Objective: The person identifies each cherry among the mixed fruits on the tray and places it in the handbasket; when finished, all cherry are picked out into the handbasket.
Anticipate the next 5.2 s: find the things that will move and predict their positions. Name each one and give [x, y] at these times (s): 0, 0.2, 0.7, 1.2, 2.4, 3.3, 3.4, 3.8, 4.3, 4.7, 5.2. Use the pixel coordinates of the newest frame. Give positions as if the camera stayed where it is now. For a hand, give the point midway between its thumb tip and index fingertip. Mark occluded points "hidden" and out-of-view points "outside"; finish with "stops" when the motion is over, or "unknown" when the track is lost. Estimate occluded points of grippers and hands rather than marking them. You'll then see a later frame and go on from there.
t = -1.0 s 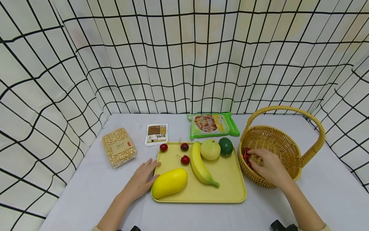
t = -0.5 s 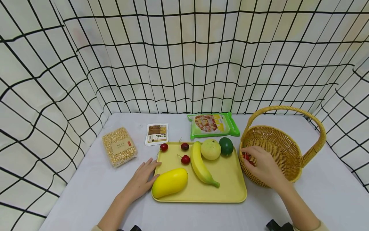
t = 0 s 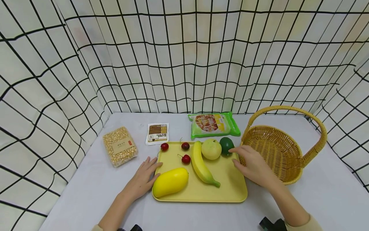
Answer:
red cherry: [186, 159] [186, 159] [186, 159] [186, 159] [186, 159] hidden hidden hidden hidden [188, 159] [197, 157]
right hand: [223, 156] [218, 157] [207, 159] [197, 159] [177, 161] [174, 162] [174, 162] [173, 162] [174, 160] [179, 158] [188, 156]

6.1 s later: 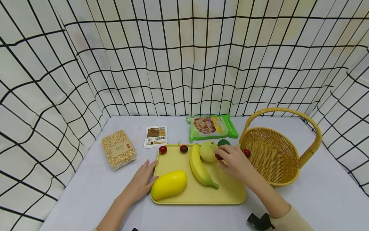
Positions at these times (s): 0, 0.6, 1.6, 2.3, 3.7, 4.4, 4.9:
red cherry: [219, 156] [232, 156] [251, 154] [254, 155] stops
right hand: [209, 156] [222, 156] [240, 153] [244, 155] [244, 155] [230, 152] [213, 151]

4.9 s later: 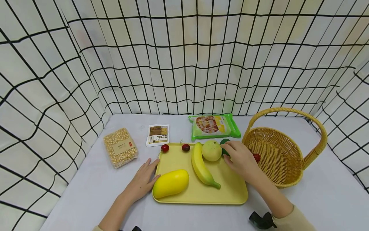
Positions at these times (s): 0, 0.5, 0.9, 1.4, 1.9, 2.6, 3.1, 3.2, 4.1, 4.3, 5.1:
red cherry: [165, 148] [165, 148] [165, 148] [165, 148] [165, 148] [165, 148] [164, 150] [166, 151] [172, 149] [174, 147] [181, 146]
right hand: [215, 151] [200, 152] [192, 151] [179, 151] [169, 149] [162, 149] [157, 151] [157, 152] [163, 150] [165, 148] [172, 147]

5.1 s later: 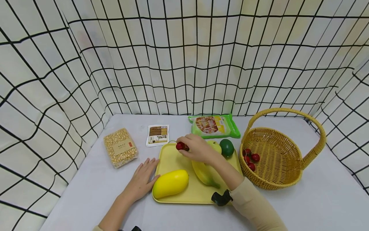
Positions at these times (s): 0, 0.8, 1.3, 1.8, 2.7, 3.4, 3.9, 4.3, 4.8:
red cherry: [180, 146] [197, 147] [209, 150] [223, 152] [250, 154] [257, 160] stops
right hand: [172, 147] [187, 148] [199, 151] [214, 152] [240, 154] [247, 159] stops

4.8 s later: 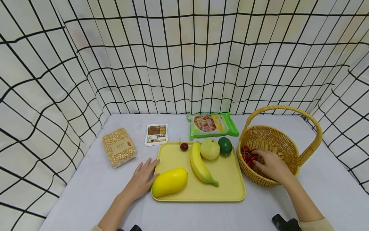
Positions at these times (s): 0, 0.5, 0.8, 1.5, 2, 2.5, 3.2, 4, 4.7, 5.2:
right hand: [245, 157] [242, 155] [236, 153] [216, 154] [203, 153] [191, 151] [179, 152] [174, 153] stops

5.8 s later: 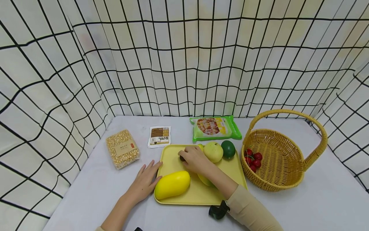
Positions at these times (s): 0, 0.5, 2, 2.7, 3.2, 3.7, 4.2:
dark red cherry: [182, 158] [184, 160] [224, 156] [245, 156] [256, 157] [261, 162] [261, 166]
right hand: [174, 158] [176, 160] [214, 157] [235, 156] [245, 156] [250, 162] [249, 166]

